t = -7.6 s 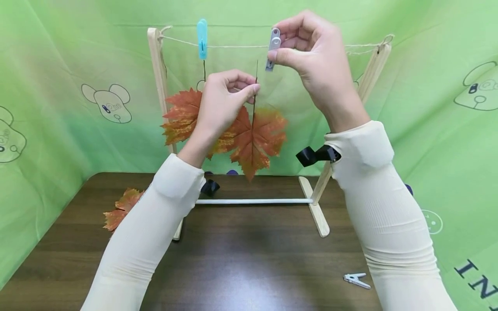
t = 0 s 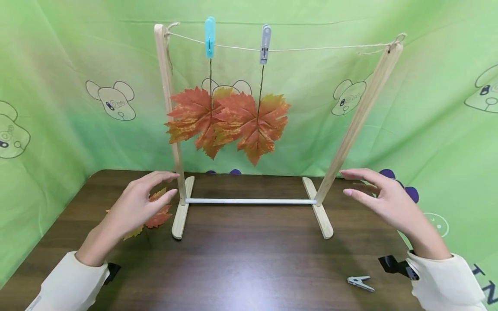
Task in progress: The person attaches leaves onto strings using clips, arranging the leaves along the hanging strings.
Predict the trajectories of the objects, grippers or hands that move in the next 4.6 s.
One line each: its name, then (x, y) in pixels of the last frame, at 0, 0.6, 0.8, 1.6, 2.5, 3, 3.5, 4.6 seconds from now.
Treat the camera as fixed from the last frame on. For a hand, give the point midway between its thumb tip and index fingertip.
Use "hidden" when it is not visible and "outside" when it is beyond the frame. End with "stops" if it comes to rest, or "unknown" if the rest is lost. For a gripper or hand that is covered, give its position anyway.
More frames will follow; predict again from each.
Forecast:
orange maple leaf: (153, 216) (153, 216) (153, 216) (153, 216) (144, 210) (144, 211) (138, 213) (139, 214)
left hand: (191, 184) (176, 216) (173, 222) (166, 242) (161, 245) (161, 244) (162, 244) (158, 242)
right hand: (356, 183) (364, 209) (364, 215) (367, 250) (368, 268) (368, 274) (368, 278) (375, 284)

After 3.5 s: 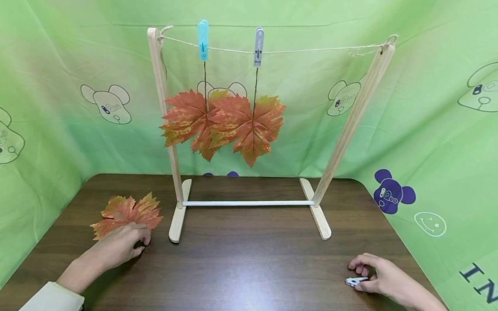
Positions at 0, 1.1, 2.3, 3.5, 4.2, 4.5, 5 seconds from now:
orange maple leaf: (128, 216) (129, 216) (124, 219) (143, 270) (169, 262) (194, 249) (236, 228)
pale gray clothespin: (356, 282) (357, 280) (353, 264) (347, 235) (340, 214) (337, 204) (333, 185)
left hand: (159, 248) (155, 246) (156, 243) (186, 235) (217, 225) (238, 216) (266, 193)
right hand: (366, 278) (373, 284) (369, 268) (360, 235) (353, 212) (351, 199) (347, 182)

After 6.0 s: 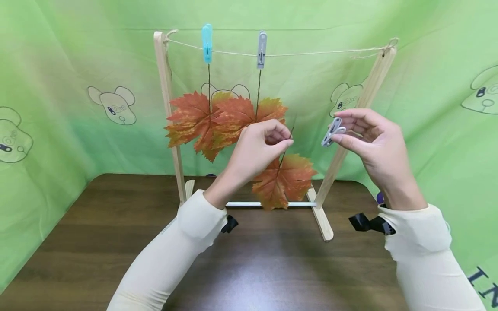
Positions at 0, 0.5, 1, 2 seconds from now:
orange maple leaf: (282, 179) (296, 162) (304, 150) (312, 137)
pale gray clothespin: (333, 132) (338, 101) (344, 75) (340, 32)
left hand: (305, 141) (321, 122) (330, 109) (337, 91)
right hand: (346, 127) (352, 95) (359, 67) (356, 24)

